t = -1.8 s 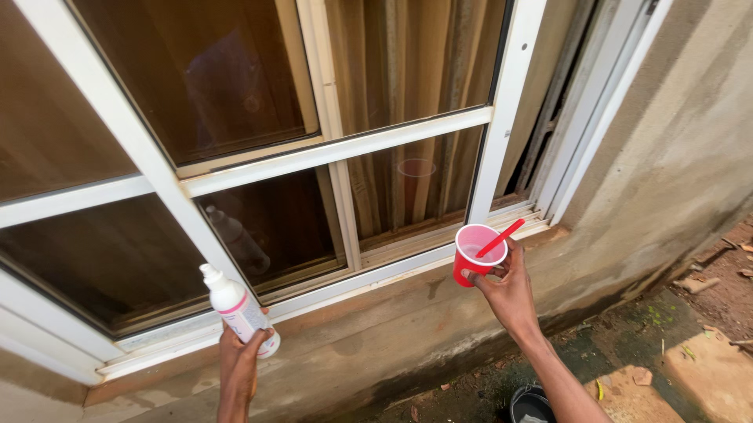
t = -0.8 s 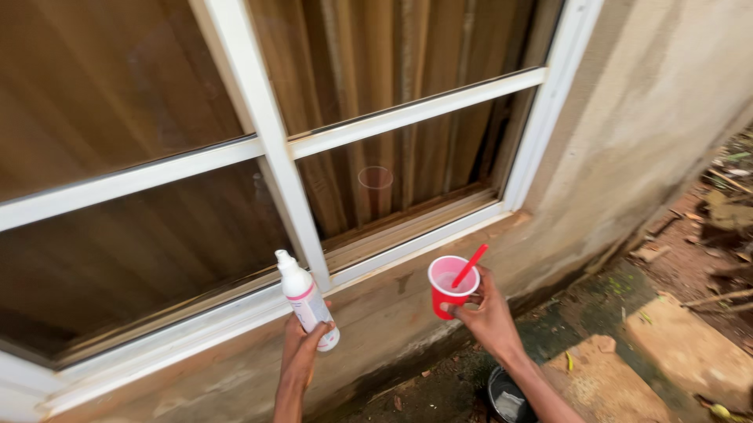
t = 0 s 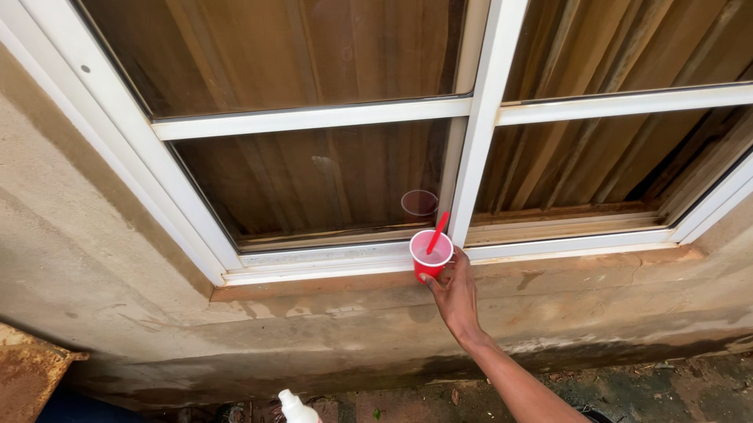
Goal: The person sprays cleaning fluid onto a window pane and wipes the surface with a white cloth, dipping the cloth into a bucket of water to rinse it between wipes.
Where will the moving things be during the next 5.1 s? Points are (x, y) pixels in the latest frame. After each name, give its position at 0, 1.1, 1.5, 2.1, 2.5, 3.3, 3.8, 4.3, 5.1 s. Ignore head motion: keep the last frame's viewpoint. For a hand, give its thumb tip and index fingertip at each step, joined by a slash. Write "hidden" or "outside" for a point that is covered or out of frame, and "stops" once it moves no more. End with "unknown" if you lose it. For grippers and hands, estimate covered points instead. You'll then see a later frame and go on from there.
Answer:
white spray bottle: (299, 411) (304, 337) (295, 284) outside outside outside hidden outside outside
red plastic cup with red spoon: (431, 255) (369, 268) stops
left hand: (335, 393)/(328, 381) (339, 354)/(316, 326) (303, 313)/(318, 281) outside outside outside outside outside outside
right hand: (425, 279)/(453, 249) (276, 332)/(303, 257) (249, 271)/(297, 194) unknown

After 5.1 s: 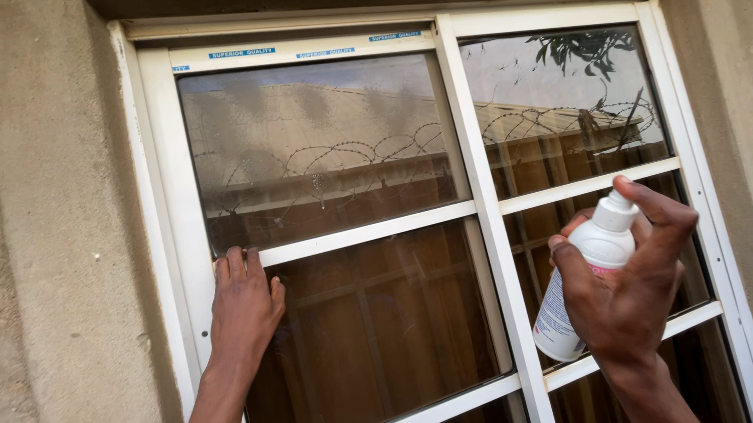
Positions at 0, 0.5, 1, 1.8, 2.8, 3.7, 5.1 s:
white spray bottle: (585, 278) (439, 287) (517, 274) (529, 302) outside outside outside
left hand: (276, 280)/(251, 255) (274, 281)/(249, 252) (273, 284)/(247, 257) (271, 288)/(245, 258) outside outside outside
right hand: (563, 230)/(621, 185) (412, 259)/(428, 196) (497, 240)/(524, 182) (510, 260)/(540, 210) outside outside outside

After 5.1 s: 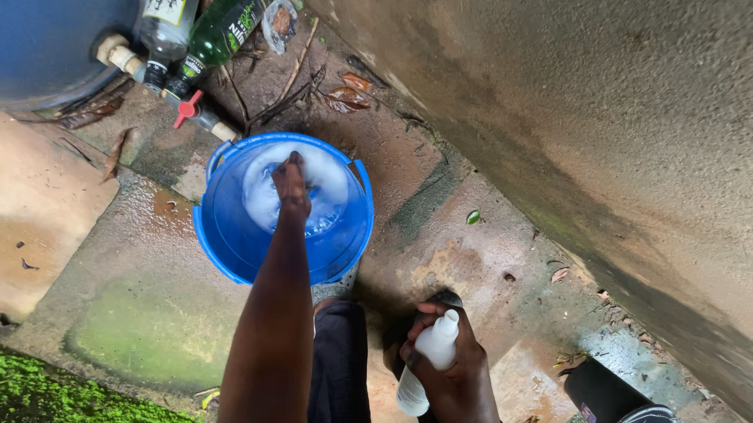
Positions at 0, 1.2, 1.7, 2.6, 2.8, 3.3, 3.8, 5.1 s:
white spray bottle: (429, 358) (433, 403) outside hidden hidden hidden hidden hidden
white cloth: hidden (305, 229) (208, 286) outside hidden hidden hidden hidden
left hand: (299, 154)/(296, 159) (288, 204)/(296, 200) (204, 278)/(203, 254) unknown
right hand: (408, 351)/(422, 310) (403, 386)/(438, 302) (261, 396)/(337, 192) unknown

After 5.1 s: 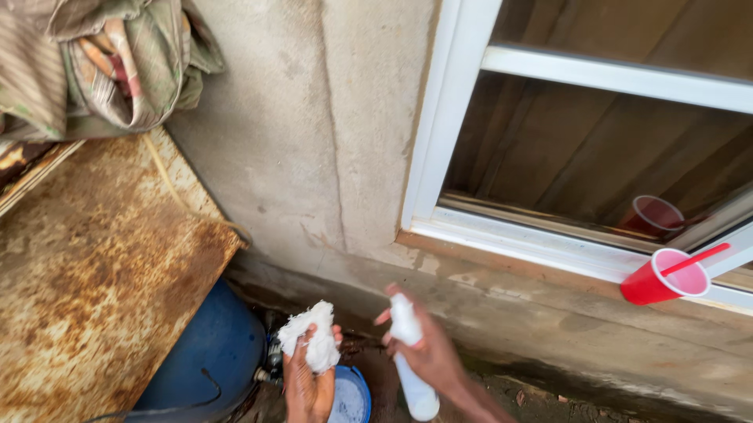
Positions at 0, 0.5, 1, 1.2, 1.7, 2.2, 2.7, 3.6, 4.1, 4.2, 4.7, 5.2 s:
white spray bottle: (412, 358) (713, 204) outside outside outside outside outside hidden outside outside outside outside
white cloth: (311, 336) (440, 142) hidden hidden hidden hidden hidden hidden hidden hidden hidden hidden
left hand: (311, 328)/(314, 317) (364, 189)/(358, 179) unknown
right hand: (392, 342)/(389, 290) (688, 145)/outside unknown

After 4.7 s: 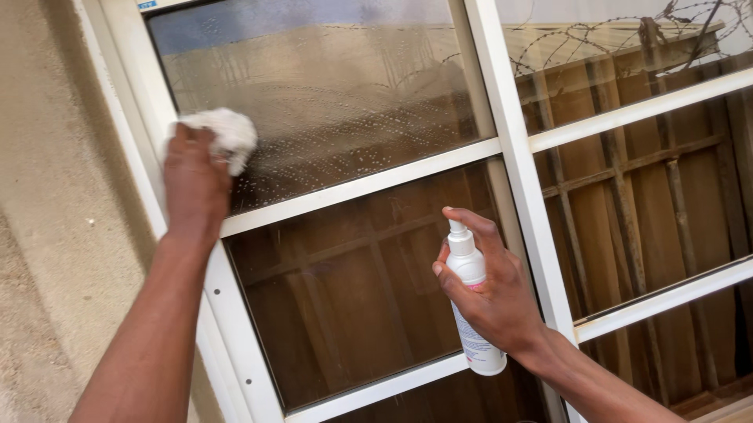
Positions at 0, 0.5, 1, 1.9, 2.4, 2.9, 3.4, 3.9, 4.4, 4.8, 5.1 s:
white spray bottle: (474, 300) (456, 308) (380, 165) (410, 140) (440, 114) (439, 142) (470, 165) (486, 164) (524, 172) (536, 184) (523, 190)
white cloth: (224, 137) (271, 183) (228, 126) (205, 89) outside (286, 48) (271, 120) (295, 147) (356, 46) (462, 56) (423, 64)
left hand: (231, 143)/(233, 132) (243, 199)/(256, 172) (207, 162)/(221, 124) (206, 140)/(198, 84) (242, 54)/outside (273, 80)/(288, 49) (266, 156)/(269, 117) (291, 178)/(298, 138) (374, 85)/(364, 44) (455, 94)/(473, 60) (411, 102)/(433, 63)
right hand: (438, 269)/(449, 210) (420, 280)/(428, 218) (348, 129)/(367, 57) (379, 96)/(397, 17) (410, 73)/(420, 1) (406, 106)/(412, 40) (444, 127)/(462, 68) (467, 118)/(498, 64) (502, 130)/(534, 69) (509, 145)/(536, 89) (495, 157)/(518, 102)

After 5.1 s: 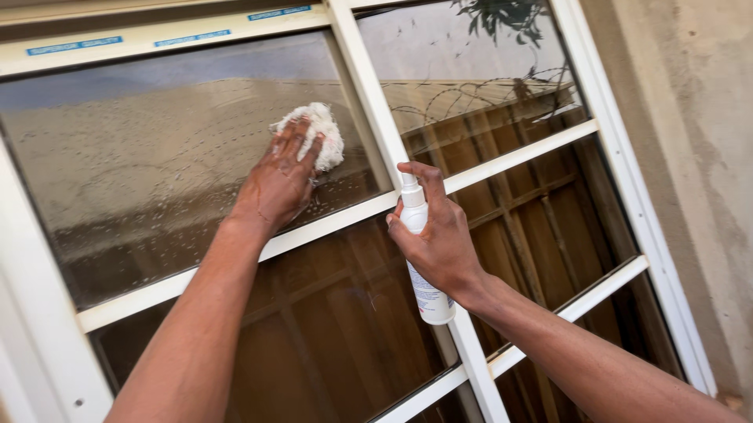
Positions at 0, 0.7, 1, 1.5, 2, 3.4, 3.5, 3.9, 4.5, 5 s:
white spray bottle: (424, 249) (351, 306) (339, 370) outside outside outside outside outside outside outside
white cloth: (313, 134) (163, 229) (108, 307) outside outside outside outside outside outside outside
left hand: (307, 170)/(323, 133) (137, 276)/(158, 236) (57, 352)/(104, 309) outside outside outside outside outside outside outside
right hand: (393, 220)/(403, 168) (314, 273)/(319, 212) (295, 341)/(299, 277) outside outside outside outside outside outside outside

